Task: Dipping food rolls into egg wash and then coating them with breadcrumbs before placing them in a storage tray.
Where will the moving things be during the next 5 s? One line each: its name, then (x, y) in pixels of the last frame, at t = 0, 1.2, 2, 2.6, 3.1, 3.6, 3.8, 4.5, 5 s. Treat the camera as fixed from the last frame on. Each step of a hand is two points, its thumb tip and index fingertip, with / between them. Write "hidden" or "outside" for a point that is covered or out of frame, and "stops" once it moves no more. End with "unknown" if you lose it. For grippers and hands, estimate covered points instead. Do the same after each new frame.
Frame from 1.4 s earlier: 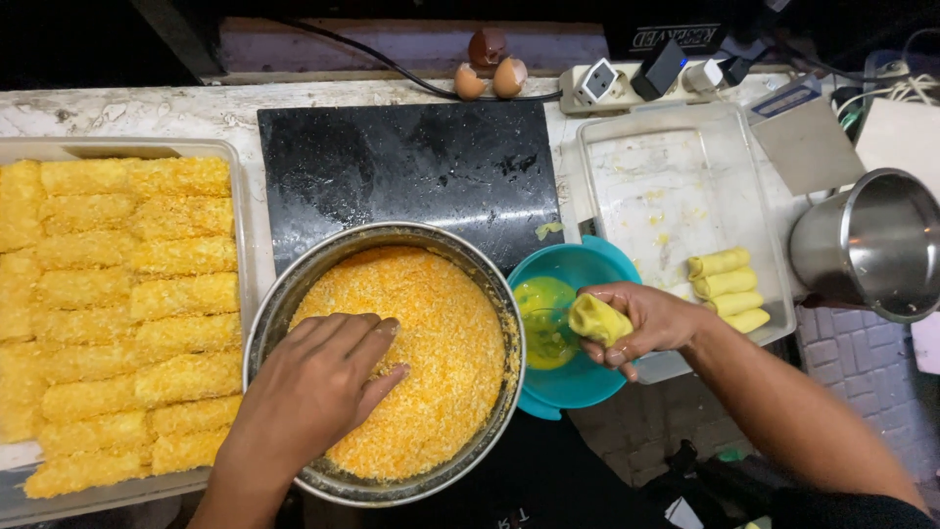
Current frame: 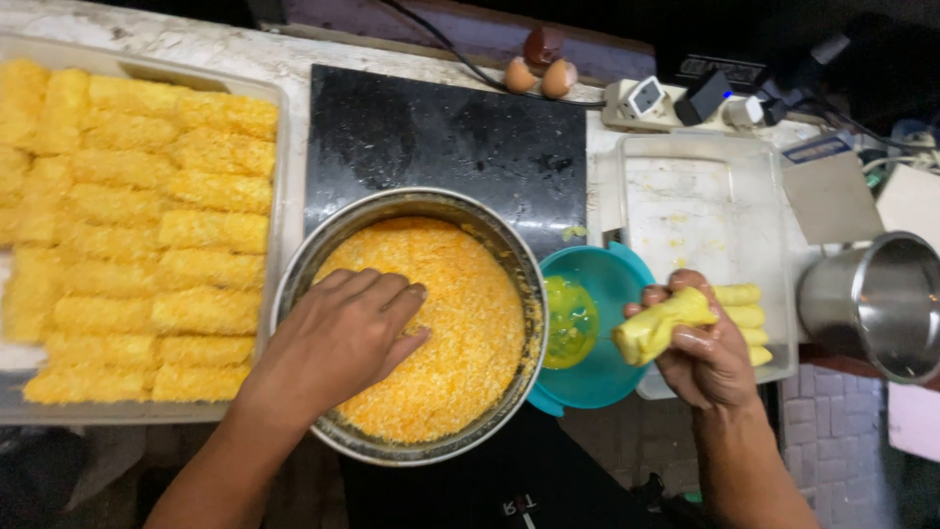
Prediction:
yellow food roll: (664, 325) (439, 348) hidden hidden hidden (463, 295) (468, 296) (460, 313) (178, 349)
yellow food roll: (736, 294) (736, 294) (736, 294) (736, 294) (730, 301) (738, 276) (776, 292) (559, 333) (571, 334)
left hand: (426, 334)/(415, 302) (474, 254)/(468, 247) (476, 390)/(508, 335) (444, 327)/(429, 267) (464, 356)/(444, 300) (480, 319)/(455, 265) (467, 294)/(452, 267) (442, 345)/(452, 280) (173, 385)/(185, 313)
right hand: (679, 335)/(676, 288) (595, 337)/(603, 333) (598, 330)/(599, 324) (750, 305)/(748, 279) (726, 317)/(712, 290) (740, 269)/(733, 263) (800, 268)/(739, 256) (551, 347)/(550, 313) (557, 342)/(579, 320)

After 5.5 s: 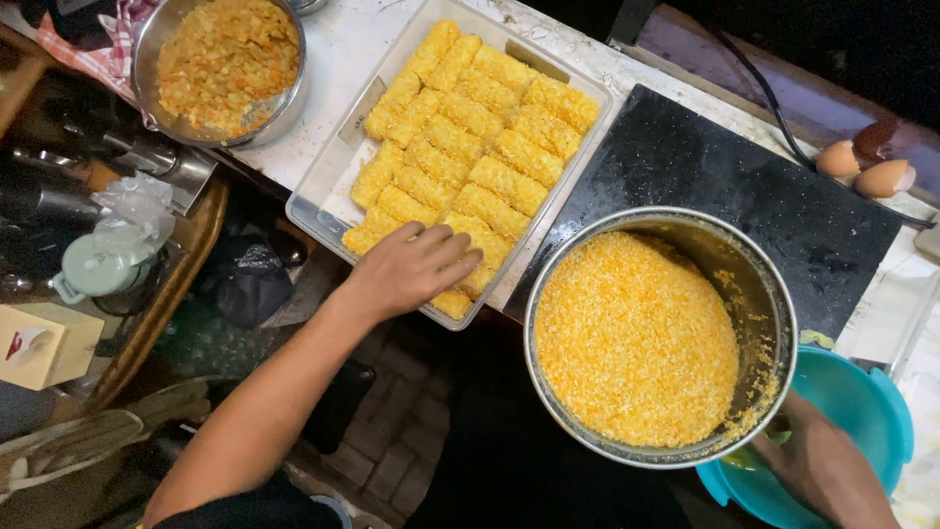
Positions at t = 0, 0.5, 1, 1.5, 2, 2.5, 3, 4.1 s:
yellow food roll: (764, 418) (766, 405) (768, 391) (730, 407) (773, 423) (831, 444) (931, 472) hidden
left hand: (450, 282)/(472, 253) (434, 270)/(432, 228) (513, 282)/(513, 238) (658, 335)/(680, 300) (649, 334)/(667, 294) (653, 330)/(670, 290) (675, 308)/(687, 278) (705, 367)/(712, 365)
right hand: (745, 431)/(752, 403) (735, 425)/(779, 415) (773, 429)/(792, 408) (718, 427)/(741, 400) (776, 444)/(769, 423) (807, 451)/(797, 418) outside (818, 469)/(822, 453)

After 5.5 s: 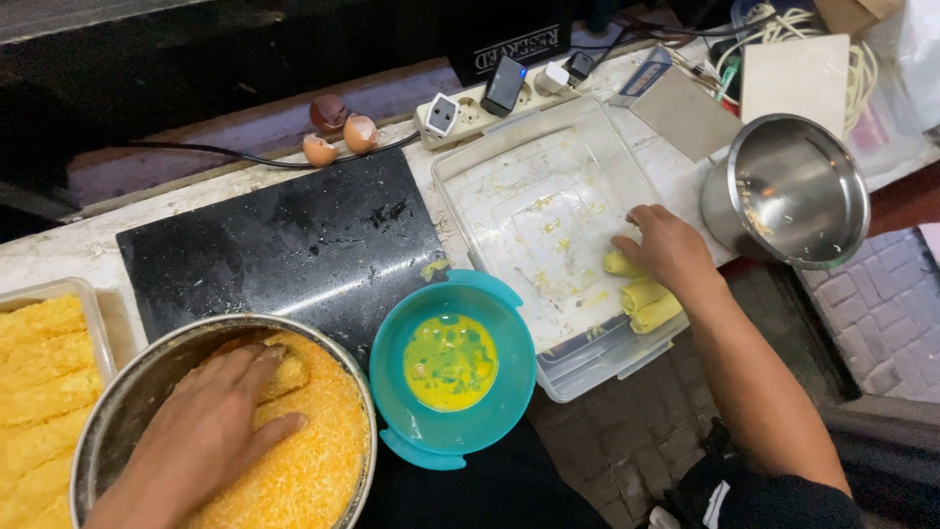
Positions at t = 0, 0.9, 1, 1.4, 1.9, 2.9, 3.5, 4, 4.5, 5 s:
yellow food roll: (282, 373) (232, 402) (129, 430) outside outside hidden hidden hidden hidden hidden
yellow food roll: (623, 262) (639, 228) (609, 248) (477, 338) (479, 320) (436, 355) (434, 364) (439, 358) (444, 394) (468, 360)
left hand: (300, 420)/(277, 356) (220, 447)/(217, 374) (123, 485)/(119, 403) outside outside (238, 438)/(214, 417) (253, 433)/(241, 411) (242, 435)/(239, 415) (240, 440)/(236, 418) (245, 446)/(246, 416)
right hand: (617, 242)/(632, 226) (646, 188)/(630, 172) unknown

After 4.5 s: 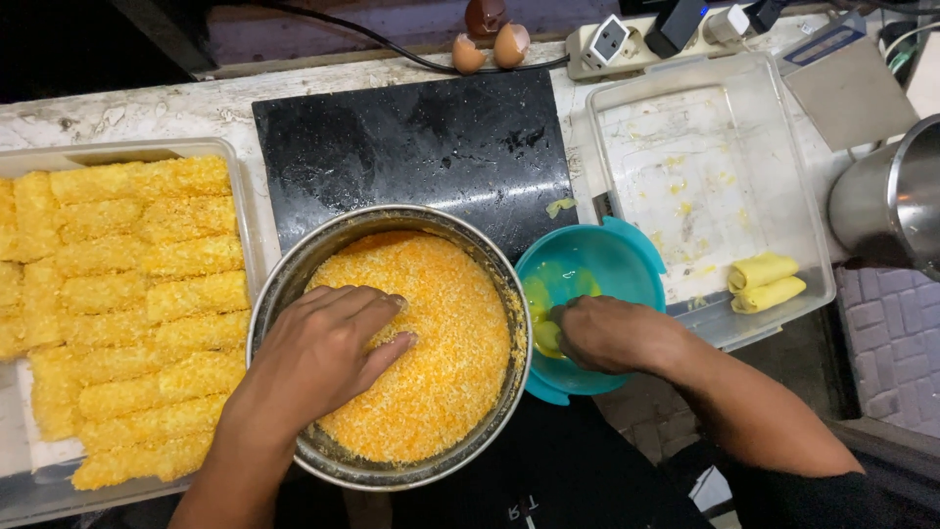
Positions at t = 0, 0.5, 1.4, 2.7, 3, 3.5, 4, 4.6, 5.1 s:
yellow food roll: (548, 335) (595, 306) (547, 310) (418, 314) (411, 312) (397, 308) (387, 306) (388, 294) (30, 286)
yellow food roll: (762, 270) (762, 270) (762, 270) (762, 270) (762, 270) (755, 275) (753, 263) (757, 257) (699, 226)
left hand: (409, 337)/(402, 316) (411, 343)/(406, 316) (401, 271)/(408, 250) (402, 400)/(366, 331) (455, 388)/(434, 288) (428, 352)/(448, 282) (385, 351)/(383, 267) (392, 323)/(380, 274) (67, 314)/(12, 269)
right hand: (571, 342)/(573, 336) (587, 335)/(566, 316) (550, 333)/(553, 313) (643, 306)/(642, 305) (647, 315)/(646, 315) (766, 288)/(762, 265) (748, 270)/(746, 244) (746, 271)/(742, 251) (710, 199)/(711, 186)

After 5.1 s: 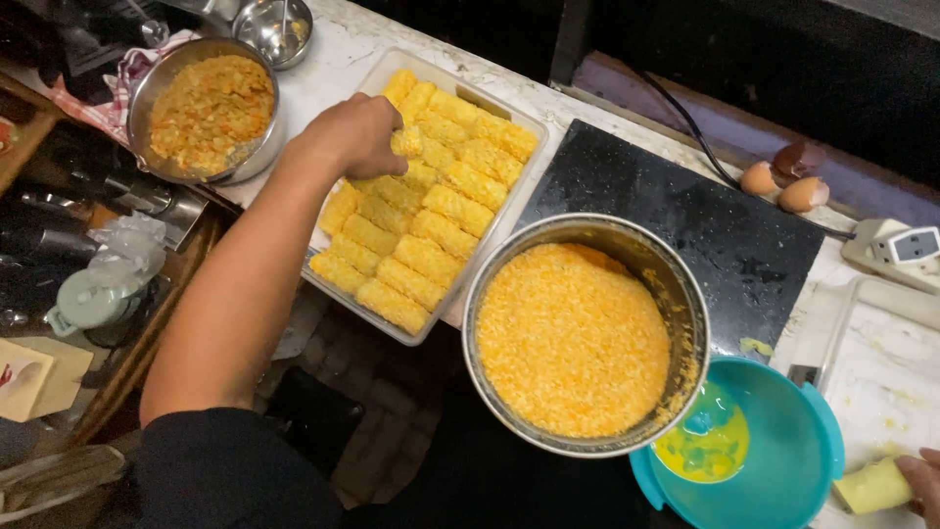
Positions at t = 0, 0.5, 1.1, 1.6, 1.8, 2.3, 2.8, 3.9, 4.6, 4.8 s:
yellow food roll: (402, 141) (463, 126) (444, 109) stops
yellow food roll: (874, 486) (924, 488) (716, 420) (654, 411) (694, 409) (658, 417) (669, 430) (665, 419) (716, 444) (702, 450)
left hand: (406, 167)/(400, 127) (452, 134)/(469, 112) (567, 276)/(592, 238) (599, 332)/(607, 318) (595, 331)/(603, 318) (593, 329)/(602, 318) (600, 325)/(600, 315) stops
right hand: (908, 468)/(918, 459) (903, 483)/(909, 489) (701, 427)/(727, 411) (656, 437)/(682, 413) (694, 440)/(724, 426) (651, 430)/(681, 400) (676, 433)/(709, 417) (657, 440)/(682, 414) (722, 469)/(726, 447) (714, 463)/(723, 445)

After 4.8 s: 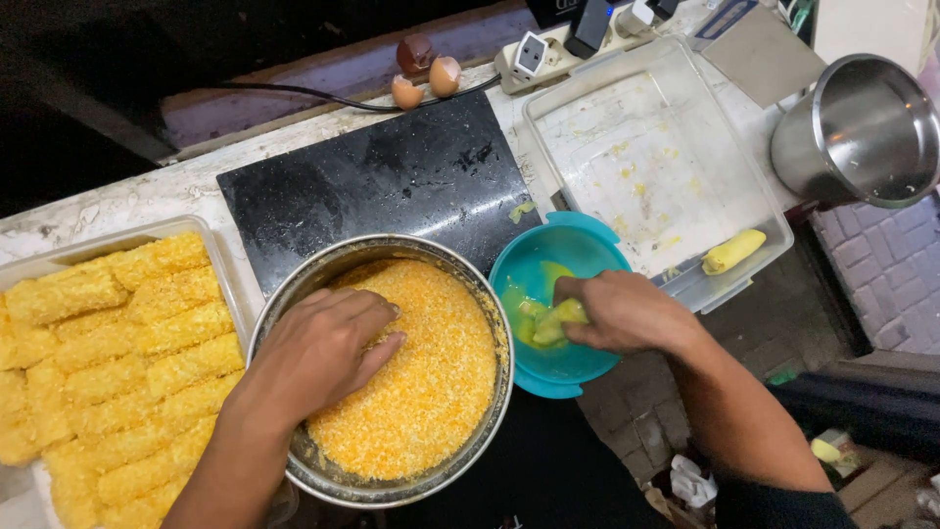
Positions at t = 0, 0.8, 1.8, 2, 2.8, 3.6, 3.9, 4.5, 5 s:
yellow food roll: (560, 320) (561, 309) (538, 322) (544, 317) (400, 380) (402, 345) (402, 345) hidden hidden
left hand: (397, 338)/(396, 323) (389, 329)/(385, 316) (385, 319)/(384, 305) (386, 323)/(380, 307) (395, 289)/(395, 258) (384, 422)/(352, 313) (402, 405)/(341, 338) (402, 336)/(400, 291) (397, 337)/(376, 284)
right hand: (570, 329)/(566, 304) (557, 321)/(546, 292) (533, 337)/(513, 315) (542, 328)/(525, 310) (469, 449)/(458, 440) (580, 308)/(571, 302) (586, 300)/(578, 295) (778, 224)/(777, 209) (715, 279)/(718, 230)

